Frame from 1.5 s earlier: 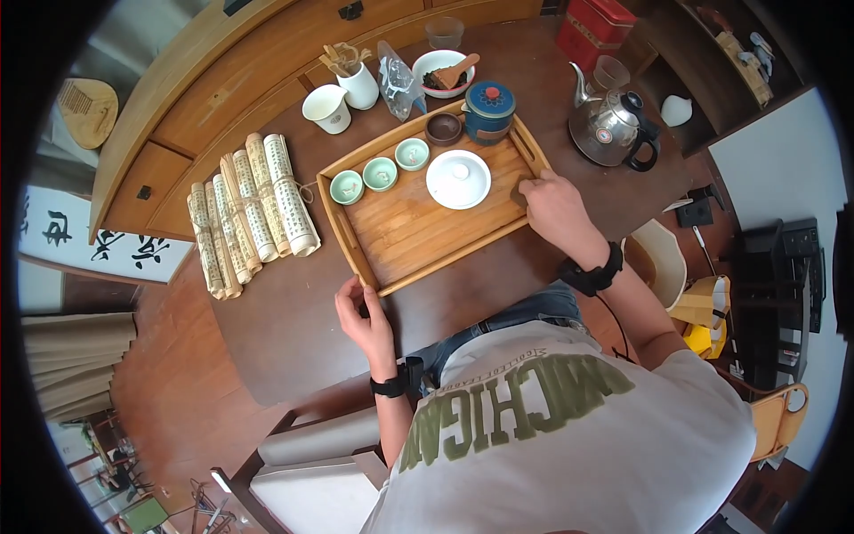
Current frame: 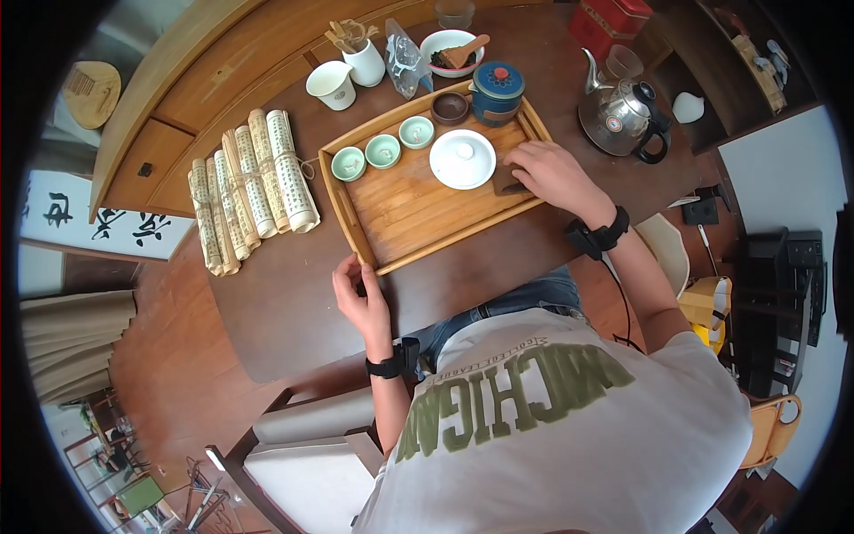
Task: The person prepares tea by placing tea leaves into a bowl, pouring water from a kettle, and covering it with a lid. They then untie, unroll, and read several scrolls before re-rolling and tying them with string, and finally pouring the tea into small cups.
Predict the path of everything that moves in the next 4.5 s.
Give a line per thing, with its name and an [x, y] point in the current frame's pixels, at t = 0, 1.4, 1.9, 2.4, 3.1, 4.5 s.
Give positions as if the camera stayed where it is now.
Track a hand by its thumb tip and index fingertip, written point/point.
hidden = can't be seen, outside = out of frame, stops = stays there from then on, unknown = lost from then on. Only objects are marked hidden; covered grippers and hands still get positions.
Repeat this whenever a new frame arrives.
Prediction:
right hand: [519, 174]/[514, 164] [530, 182]/[529, 167] [534, 192]/[518, 186] [531, 215]/[524, 197] [525, 241]/[527, 201] [527, 235]/[525, 202]

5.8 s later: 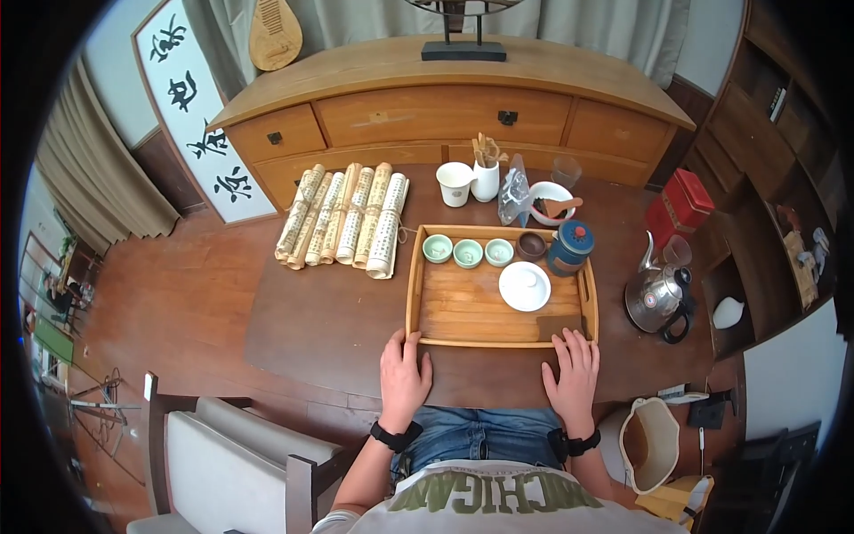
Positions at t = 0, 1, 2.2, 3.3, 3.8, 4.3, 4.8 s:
left hand: [425, 356]/[417, 333] [425, 356]/[421, 334] [429, 355]/[428, 330] [468, 360]/[470, 326] [467, 356]/[467, 327] [468, 357]/[468, 328] [462, 346]/[462, 320]
right hand: [549, 366]/[557, 339] [549, 366]/[558, 340] [544, 354]/[551, 329] [544, 350]/[553, 317] [544, 350]/[553, 318] [545, 350]/[553, 318] [552, 350]/[562, 321]

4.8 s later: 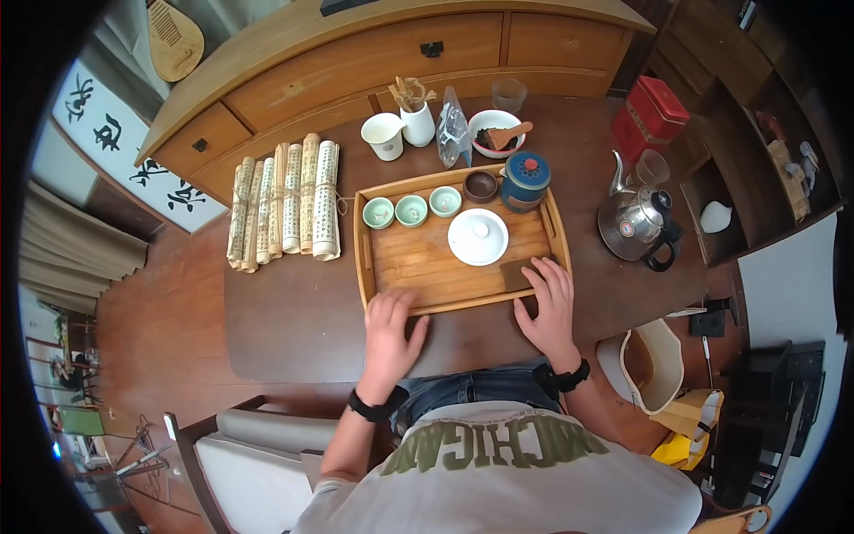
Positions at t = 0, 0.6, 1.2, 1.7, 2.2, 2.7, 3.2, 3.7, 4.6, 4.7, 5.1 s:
dark brown clay cup: [480, 186] [480, 186] [482, 186] [477, 178] [481, 121] [508, 129] [508, 133] [499, 152] [483, 185] stops
left hand: [422, 318]/[414, 293] [468, 201]/[489, 162] [476, 207]/[484, 168] [472, 198]/[484, 161] [468, 128]/[491, 104] [493, 127]/[510, 120] [492, 125]/[514, 117] [489, 131]/[511, 118] [478, 209]/[488, 171] stops

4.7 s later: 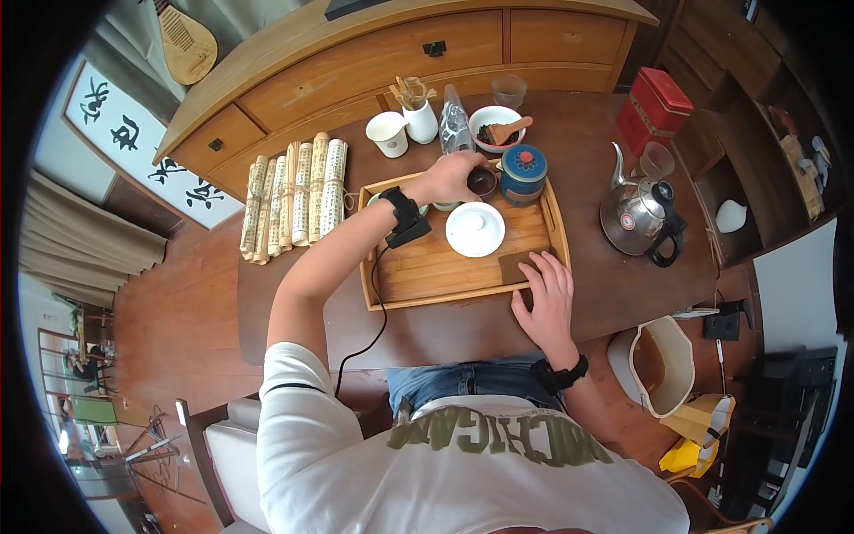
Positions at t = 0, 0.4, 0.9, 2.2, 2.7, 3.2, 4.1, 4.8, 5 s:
small green teacup: [446, 206] [446, 206] [446, 206] [415, 252] stops
small green teacup: [374, 200] [374, 200] [374, 200] [374, 200] hidden hidden [386, 213] stops
left hand: [477, 203]/[486, 167] [477, 201]/[486, 168] [433, 205]/[435, 169] [415, 268]/[417, 225] [401, 221]/[403, 181] [411, 212]/[407, 174] [384, 224]/[375, 189] [414, 315]/[382, 283] [435, 327]/[416, 288]

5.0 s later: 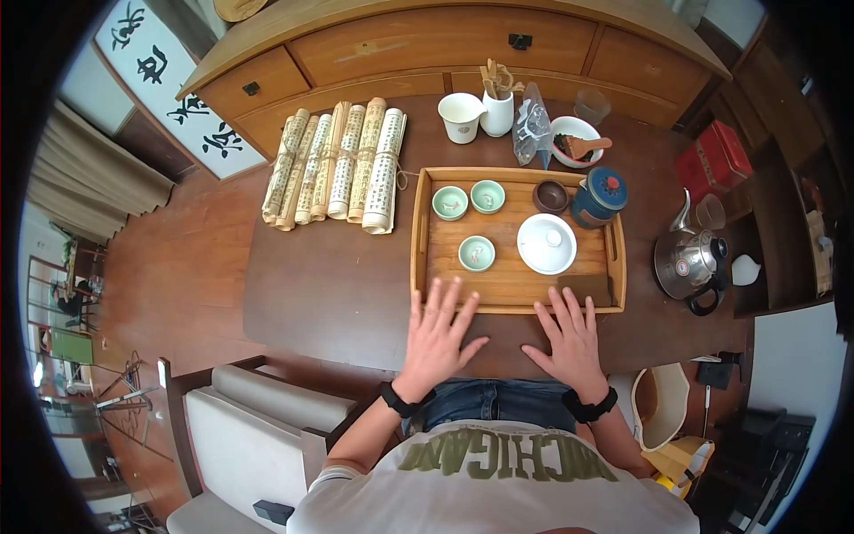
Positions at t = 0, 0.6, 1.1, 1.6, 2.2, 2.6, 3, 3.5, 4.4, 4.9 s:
left hand: [483, 339]/[474, 295] [505, 355]/[518, 319] [503, 346]/[516, 311] [504, 343]/[517, 311] [504, 336]/[508, 297] [502, 339]/[509, 309] [501, 342]/[510, 317] [501, 341]/[510, 316] [404, 253]/[399, 228] [390, 210]/[373, 192]
right hand: [528, 346]/[539, 303] [500, 365]/[478, 339] [498, 353]/[479, 327] [498, 351]/[479, 325] [498, 348]/[479, 316] [502, 344]/[491, 310] [503, 339]/[499, 301] [502, 337]/[499, 301] stops

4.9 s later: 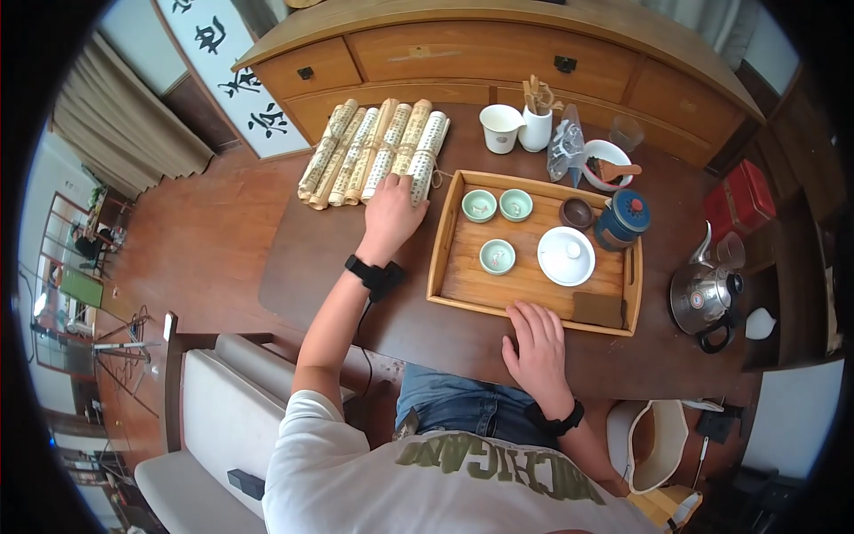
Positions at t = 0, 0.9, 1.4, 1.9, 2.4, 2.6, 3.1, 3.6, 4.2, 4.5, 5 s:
white calligraphy scroll tied with twine: [427, 155] [430, 158] [359, 213] [383, 292] [382, 303] [359, 306] [350, 314] [361, 323] [365, 331] [371, 337] [372, 326]
left hand: [422, 203]/[408, 184] [427, 195]/[401, 158] [369, 258]/[375, 231] [420, 322]/[385, 271] [419, 326]/[382, 284] [399, 316]/[373, 286] [385, 332]/[374, 298] [399, 343]/[385, 307] [397, 352]/[390, 320] [383, 349]/[402, 328] [389, 320]/[395, 308]
right hand: [510, 340]/[513, 310] [511, 339]/[513, 309] [508, 340]/[509, 310] [428, 332]/[437, 314] [406, 318]/[416, 319] [401, 336]/[410, 339] [403, 331]/[396, 318] [383, 325]/[377, 318] [384, 342]/[396, 336] [391, 338]/[399, 334] [391, 332]/[383, 309]

